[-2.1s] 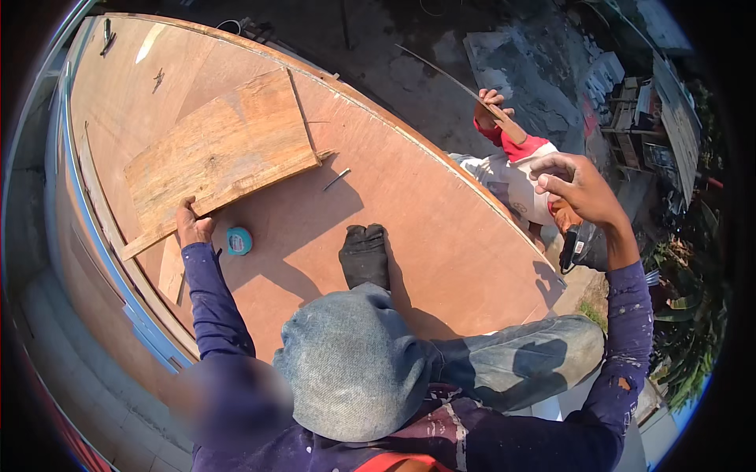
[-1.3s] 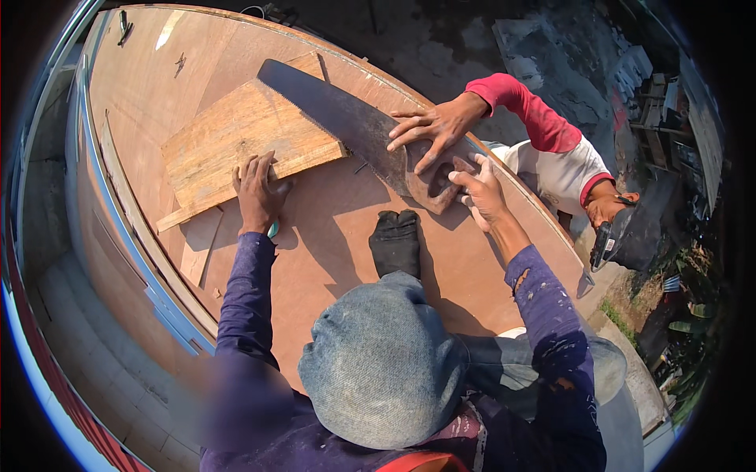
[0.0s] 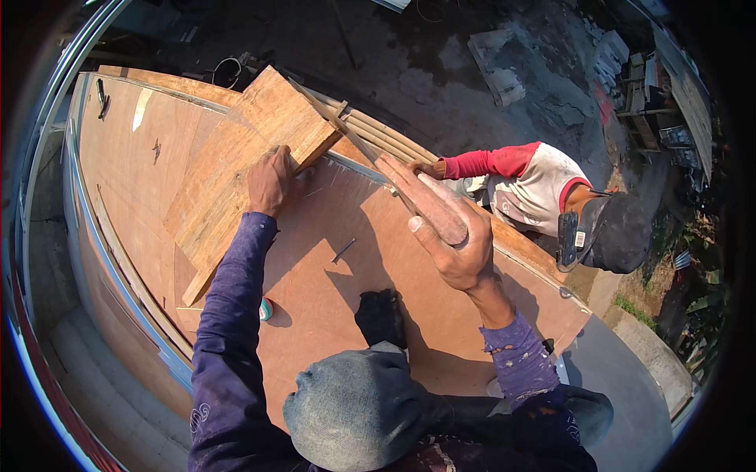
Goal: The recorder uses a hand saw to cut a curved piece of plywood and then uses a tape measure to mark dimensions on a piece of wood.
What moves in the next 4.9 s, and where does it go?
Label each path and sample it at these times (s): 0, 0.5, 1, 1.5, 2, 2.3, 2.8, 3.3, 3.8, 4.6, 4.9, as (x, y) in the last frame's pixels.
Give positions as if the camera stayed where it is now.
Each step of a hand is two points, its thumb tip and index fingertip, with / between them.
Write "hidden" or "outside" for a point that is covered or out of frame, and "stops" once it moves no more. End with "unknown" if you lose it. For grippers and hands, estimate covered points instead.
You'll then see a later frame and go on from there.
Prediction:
plywood panel with curved wooden batten: (242, 159) (233, 168) (237, 184) (248, 207) (269, 200) (279, 195) (283, 199) (282, 201) (283, 196) (285, 204) (318, 204)
hand saw with wooden handle: (384, 165) (408, 135) (383, 167) (383, 176) (392, 182) (391, 178) (398, 182) (394, 187) (383, 182) (398, 159) (416, 156)
left hand: (310, 167)/(287, 152) (313, 185)/(300, 166) (315, 188)/(314, 172) (345, 191)/(319, 175) (281, 175)/(271, 150) (288, 171)/(280, 152) (284, 166)/(271, 145) (284, 172)/(274, 152) (276, 172)/(267, 153) (270, 211)/(263, 201) (304, 211)/(296, 209)
right hand: (418, 222)/(427, 182) (458, 204)/(461, 159) (433, 240)/(441, 196) (428, 250)/(434, 202) (436, 255)/(441, 210) (437, 255)/(442, 213) (441, 254)/(434, 211) (427, 250)/(426, 205) (425, 267)/(435, 219) (444, 222)/(435, 176) (454, 201)/(454, 157)

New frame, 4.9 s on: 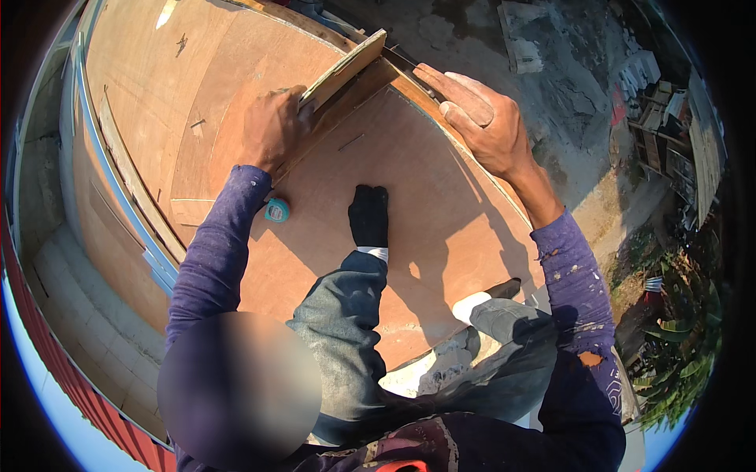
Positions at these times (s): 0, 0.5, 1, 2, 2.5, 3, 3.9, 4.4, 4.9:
plywood panel with curved wooden batten: (325, 100) (347, 104) (328, 168) (351, 99) (347, 133) (346, 137) (355, 135) (344, 134) (346, 129)
hand saw with wooden handle: (419, 77) (415, 76) (448, 137) (440, 64) (460, 109) (474, 133) (465, 126) (479, 145) (462, 121)
left hand: (311, 104)/(304, 103) (333, 112)/(327, 110) (355, 156)/(355, 152) (344, 100)/(337, 97) (359, 145)/(357, 136) (359, 155)/(357, 147) (351, 159)/(355, 147) (343, 161)/(347, 148) (346, 153)/(348, 142)
right hand: (445, 111)/(452, 80) (439, 100)/(445, 78) (458, 175)/(468, 147) (448, 90)/(462, 71) (473, 156)/(486, 126) (489, 205)/(506, 153) (484, 199)/(500, 148) (483, 213)/(505, 157) (472, 193)/(492, 145)

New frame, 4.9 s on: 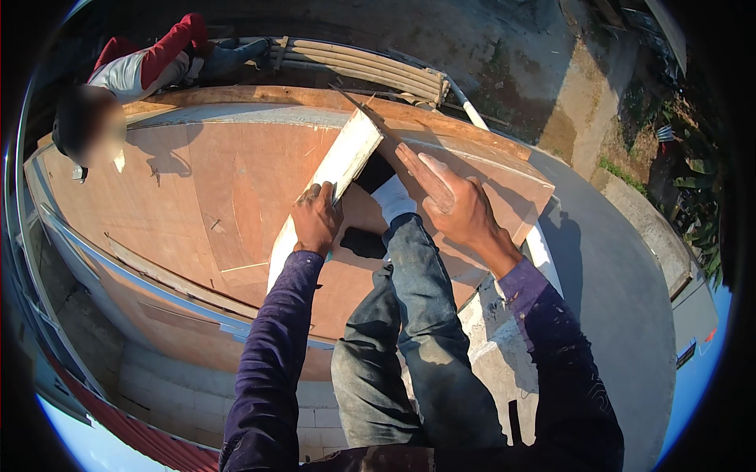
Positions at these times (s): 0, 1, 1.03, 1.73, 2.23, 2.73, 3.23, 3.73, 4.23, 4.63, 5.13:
hand saw with wooden handle: (399, 150) (396, 155) (406, 166) (385, 128) (408, 159) (419, 174) (402, 146) (387, 125) (387, 132) (387, 127) (406, 162)
right hand: (430, 203)/(431, 157) (422, 196)/(418, 155) (427, 203)/(424, 162) (415, 180)/(413, 139) (437, 208)/(436, 166) (441, 219)/(442, 175) (421, 189)/(423, 149) (413, 172)/(412, 135) (413, 182)/(414, 143) (408, 174)/(408, 140) (433, 207)/(429, 167)

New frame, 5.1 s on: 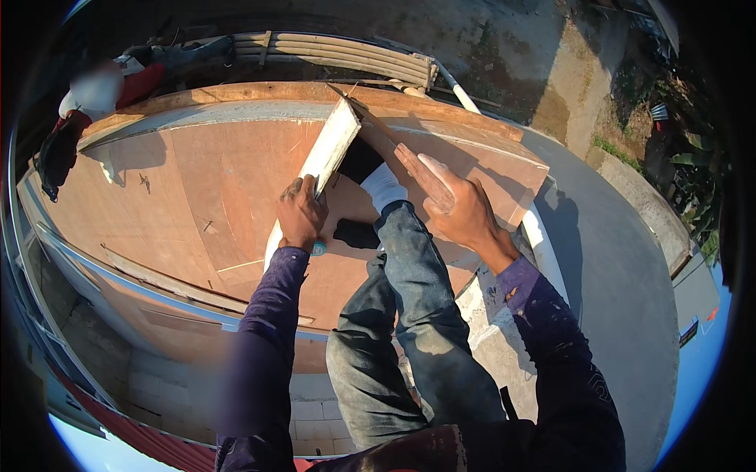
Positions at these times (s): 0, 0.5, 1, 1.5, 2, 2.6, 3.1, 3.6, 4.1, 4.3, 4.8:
plywood panel with curved wooden batten: (313, 172) (314, 169) (321, 168) (326, 164) (327, 164) (315, 153) (298, 162) (255, 173) (211, 312) (228, 304) (223, 275)
hand saw with wooden handle: (397, 147) (420, 168) (406, 148) (384, 113) (427, 112) (522, 230) (480, 182) (414, 145) (270, 222) (263, 229) (263, 229)
teal tape measure: (318, 247) (318, 247) (318, 247) (318, 247) (318, 247) (318, 247) (318, 247) (318, 247) (318, 247) (318, 247) (321, 228)
left hand: (317, 190)/(312, 184) (316, 191)/(311, 186) (327, 187)/(320, 185) (325, 185)/(320, 178) (326, 185)/(320, 182) (305, 164)/(297, 162) (289, 160)/(279, 153) (230, 213)/(211, 209) (206, 337)/(199, 335) (220, 331)/(216, 327) (212, 322)/(214, 313)
right hand: (427, 194)/(421, 152) (438, 212)/(438, 170) (430, 194)/(429, 152) (407, 157)/(407, 120) (436, 160)/(439, 122) (500, 261)/(522, 229) (463, 236)/(471, 194) (449, 163)/(431, 133) (323, 189)/(298, 197) (313, 227)/(299, 226) (310, 223)/(299, 218)

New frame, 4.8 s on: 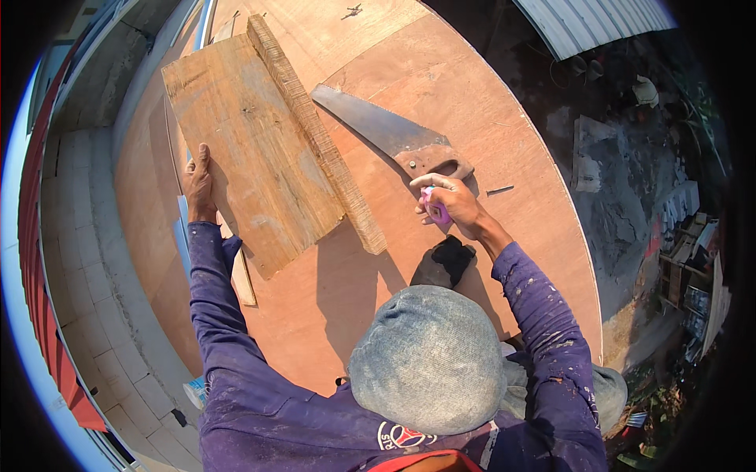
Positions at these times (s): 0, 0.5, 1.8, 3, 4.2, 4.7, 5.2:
plywood panel with curved wooden batten: (266, 147) (392, 130) (481, 183) (486, 190) (477, 185) (484, 181) (489, 181)
teal tape measure: (436, 209) hidden (561, 264) hidden hidden hidden hidden
left hand: (204, 146)/(213, 150) (340, 140)/(347, 143) (468, 67)/(474, 45) (428, 133)/(430, 136) (455, 196)/(450, 195) (485, 191)/(479, 191) (497, 189)/(490, 186)
right hand: (424, 197)/(413, 187) (501, 242)/(508, 209) (538, 284)/(553, 263) (557, 299)/(570, 287) (542, 299)/(558, 282) (540, 301)/(561, 273) (536, 302)/(558, 275)

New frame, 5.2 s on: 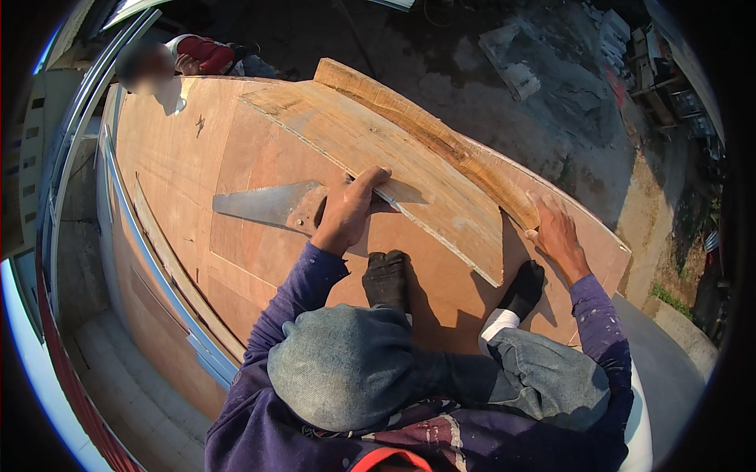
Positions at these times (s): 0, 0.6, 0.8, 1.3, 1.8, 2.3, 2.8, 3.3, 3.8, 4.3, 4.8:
plywood panel with curved wooden batten: (396, 159) (399, 166) (402, 169) (403, 166) (403, 165) (393, 166) (386, 166) (386, 165) (384, 167) (413, 121) (422, 98)
teal tape measure: hidden (546, 213) (555, 226) (561, 234) (567, 243) (567, 243) (567, 243) (567, 243) (567, 243) (567, 243) hidden
left hand: (385, 167)/(386, 167) (372, 173)/(372, 173) (373, 172)/(373, 171) (372, 162)/(374, 162) (374, 152)/(376, 157) (374, 164)/(375, 166) (359, 164)/(353, 162) (356, 162)/(348, 161) (353, 163)/(348, 162) (415, 121)/(398, 119) (397, 177)/(384, 164)
right hand: (529, 232)/(532, 191) (534, 235)/(536, 201) (541, 241)/(546, 216) (534, 250)/(547, 225) (511, 228)/(518, 201) (510, 232)/(514, 205) (505, 243)/(514, 211) (504, 247)/(512, 211) (502, 246)/(509, 208) (443, 233)/(456, 181) (497, 177)/(502, 152)

